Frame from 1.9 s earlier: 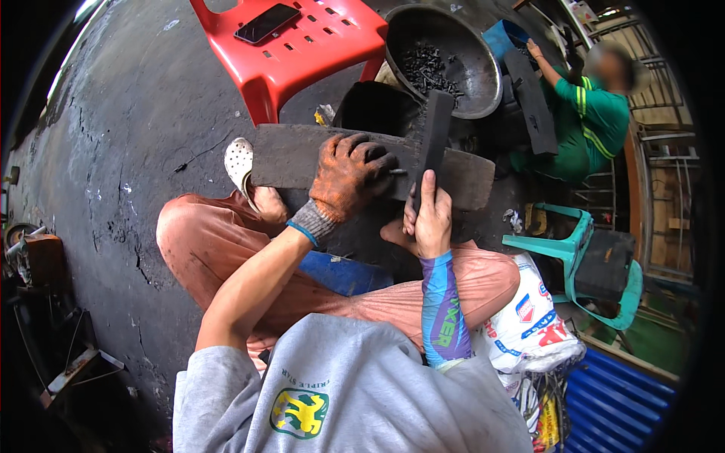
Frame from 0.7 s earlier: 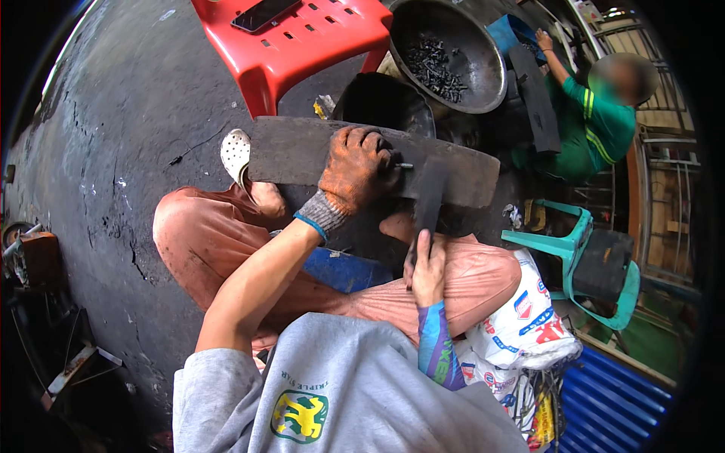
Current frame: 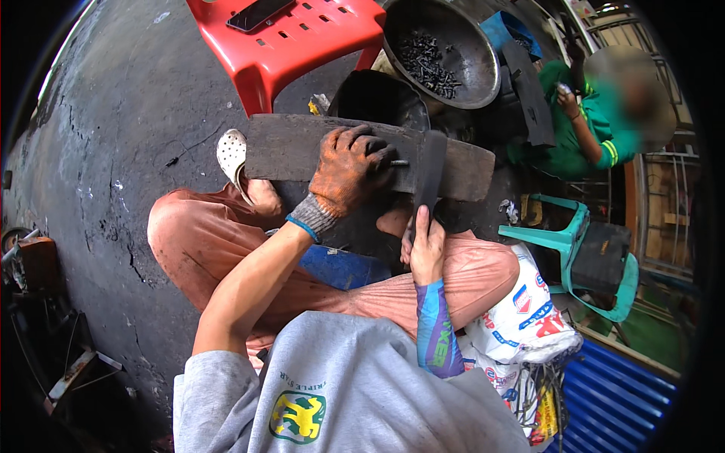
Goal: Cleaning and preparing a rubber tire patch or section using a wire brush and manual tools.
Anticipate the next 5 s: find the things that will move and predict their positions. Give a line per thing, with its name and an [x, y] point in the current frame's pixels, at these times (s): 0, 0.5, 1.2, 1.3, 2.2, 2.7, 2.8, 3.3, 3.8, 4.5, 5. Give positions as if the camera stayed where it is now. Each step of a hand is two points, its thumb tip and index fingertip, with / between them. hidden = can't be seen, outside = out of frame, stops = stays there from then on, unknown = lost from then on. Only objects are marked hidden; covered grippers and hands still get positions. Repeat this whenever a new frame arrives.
wire brush with dark handle: [427, 188] [405, 184] [418, 170] [418, 196] [414, 197] [409, 214] [427, 211] [417, 211] [406, 164] [432, 166] [417, 222]
left hand: [385, 170]/[390, 149] [377, 166]/[377, 153] [386, 170]/[390, 155] [384, 168]/[386, 155] [378, 170]/[384, 158] [383, 168]/[384, 156] [387, 171]/[390, 157] [381, 170]/[389, 157] [380, 177]/[388, 159] [385, 175]/[391, 155] [387, 178]/[386, 163]
right hand: [425, 205]/[411, 230] [402, 203]/[393, 226] [418, 189]/[408, 215] [416, 214]/[407, 238] [411, 212]/[399, 231] [414, 229]/[404, 250] [427, 222]/[413, 244] [416, 226]/[402, 247] [407, 185]/[394, 208] [431, 185]/[414, 207] [415, 236]/[404, 254]

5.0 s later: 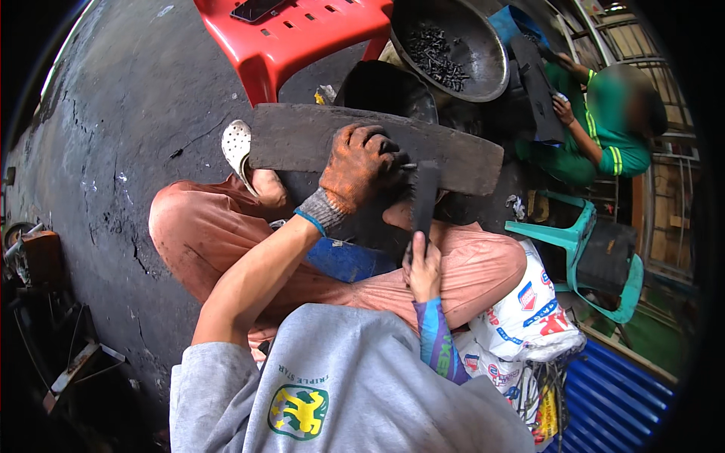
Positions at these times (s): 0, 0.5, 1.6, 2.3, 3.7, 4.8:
wire brush with dark handle: [423, 214] [411, 194] [406, 204] [416, 220] [520, 204] [351, 163]
handful of dark metal bolts: [404, 165] [395, 162] [396, 158] [409, 173] [242, 99] [249, 90]
left hand: [392, 168]/[392, 153] [381, 161]/[385, 150] [387, 169]/[392, 155] [393, 176]/[407, 160] [245, 98]/[240, 88] [250, 98]/[257, 77]
right hand: [421, 228]/[409, 246] [404, 208]/[398, 226] [400, 224]/[387, 237] [410, 234]/[395, 238] [502, 199]/[482, 215] [358, 179]/[351, 195]

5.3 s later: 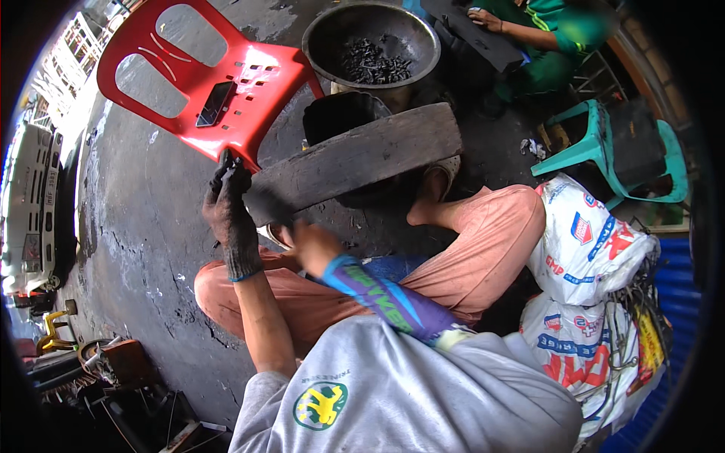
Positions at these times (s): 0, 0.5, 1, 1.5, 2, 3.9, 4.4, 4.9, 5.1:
wire brush with dark handle: [275, 219] [503, 142] [345, 184] [297, 238] [493, 149] [416, 197] [410, 203] [418, 208] [413, 160]
handful of dark metal bolts: [228, 163] [258, 166] [225, 171] [273, 152] [362, 152] [378, 164] stops
left hand: [232, 174]/[228, 157] [267, 174]/[260, 156] [235, 179]/[221, 162] [279, 168]/[268, 144] [368, 164]/[374, 142] [374, 170]/[377, 149] [364, 175]/[369, 155] [371, 174]/[374, 155] [371, 174]/[375, 150]
right hand: [293, 227]/[307, 226] [483, 149]/[479, 171] [351, 195]/[361, 212] [297, 235]/[305, 225] [492, 158]/[478, 177] [415, 216]/[418, 235] [410, 218]/[411, 238] [417, 226]/[418, 243] [418, 177]/[415, 209]

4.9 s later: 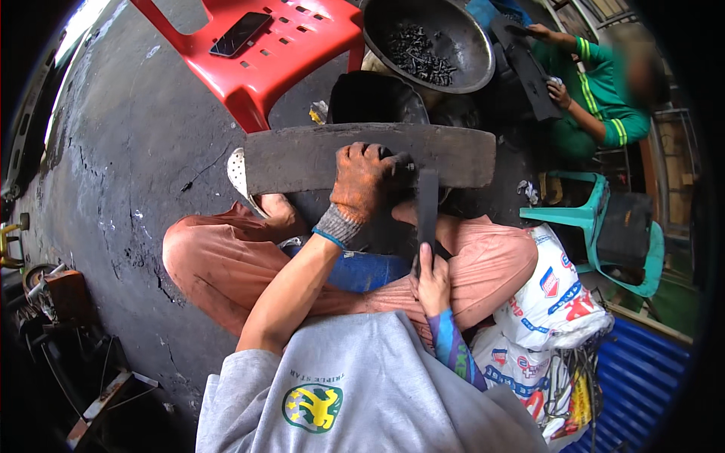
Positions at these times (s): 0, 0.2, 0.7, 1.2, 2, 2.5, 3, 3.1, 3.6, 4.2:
wire brush with dark handle: [427, 223] [449, 180] [421, 217] [439, 208] [412, 209] [527, 162] [521, 166] [519, 165] [519, 170] [510, 167]
handful of dark metal bolts: [403, 166] [401, 167] [400, 164] [401, 163] [386, 158] [389, 65] hidden hidden hidden hidden
left hand: [392, 173]/[402, 154] [393, 174]/[407, 151] [395, 170]/[405, 154] [393, 172]/[403, 155] [381, 166]/[391, 152] [392, 70]/[387, 65] [405, 59]/[406, 57] [399, 57]/[400, 57] [398, 57]/[398, 56] [393, 48]/[387, 45]
right hand: [422, 243]/[415, 257] [449, 201]/[430, 228] [418, 236]/[410, 245] [442, 221]/[427, 239] [420, 226]/[403, 246] [521, 181]/[498, 195] [522, 188]/[504, 196] [520, 189]/[503, 195] [518, 190]/[503, 199] [515, 187]/[497, 194]

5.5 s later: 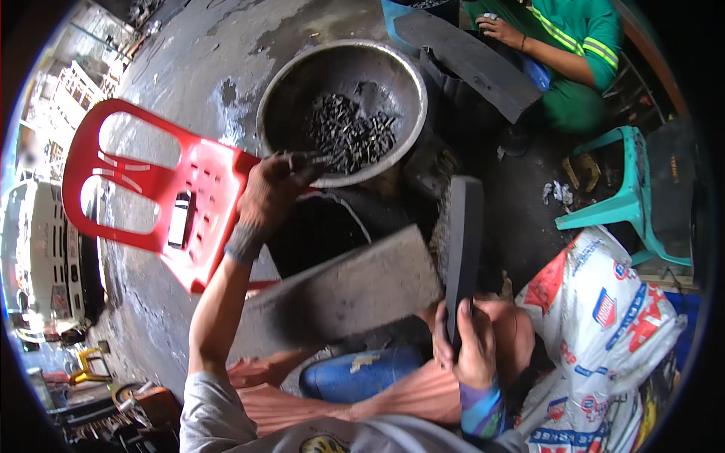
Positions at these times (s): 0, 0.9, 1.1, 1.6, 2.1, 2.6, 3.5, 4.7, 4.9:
wire brush with dark handle: [461, 263] [335, 283] [342, 285] [366, 286] [360, 281] [348, 283] [367, 279] [374, 305] [379, 307]
handful of dark metal bolts: [308, 162] [321, 279] [321, 276] [347, 286] [346, 289] [344, 294] hidden [351, 283] [350, 283]
left hand: [315, 174]/[312, 161] [328, 293]/[320, 275] [329, 293]/[321, 273] [337, 304]/[339, 289] [333, 298]/[325, 282] [337, 302]/[330, 287] [349, 296]/[340, 280] [342, 303]/[341, 292] [343, 304]/[339, 293]
right hand: [462, 300]/[438, 319] [336, 314]/[354, 314] [345, 312]/[359, 321] [367, 310]/[373, 312] [364, 304]/[375, 315] [353, 310]/[370, 316] [389, 306]/[402, 318] [365, 333]/[377, 329] [379, 331]/[378, 343]

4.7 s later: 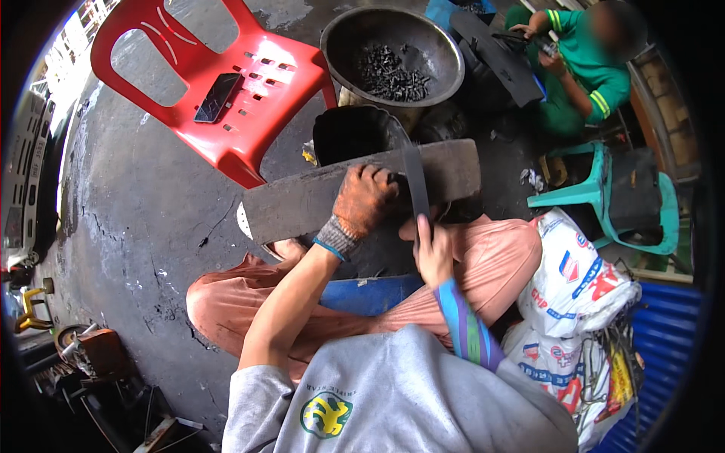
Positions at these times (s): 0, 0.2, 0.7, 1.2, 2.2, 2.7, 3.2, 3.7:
wire brush with dark handle: [418, 198] [428, 195] [447, 221] [443, 208] [413, 178] [419, 191] [455, 171] [426, 198]
handful of dark metal bolts: [398, 179] [397, 179] [398, 178] [394, 162] [389, 174] [393, 172] [406, 175] [395, 176]
left hand: [385, 197]/[385, 188] [384, 200]/[383, 189] [393, 194]/[394, 167] [383, 169]/[384, 151] [381, 182]/[381, 164] [381, 175]/[380, 158] [393, 190]/[407, 168] [386, 183]/[387, 167]
right hand: [408, 223]/[415, 224] [430, 214]/[417, 235] [449, 235]/[433, 257] [447, 221]/[431, 242] [423, 201]/[419, 223] [424, 209]/[420, 239] [464, 182]/[443, 205] [430, 220]/[430, 236]

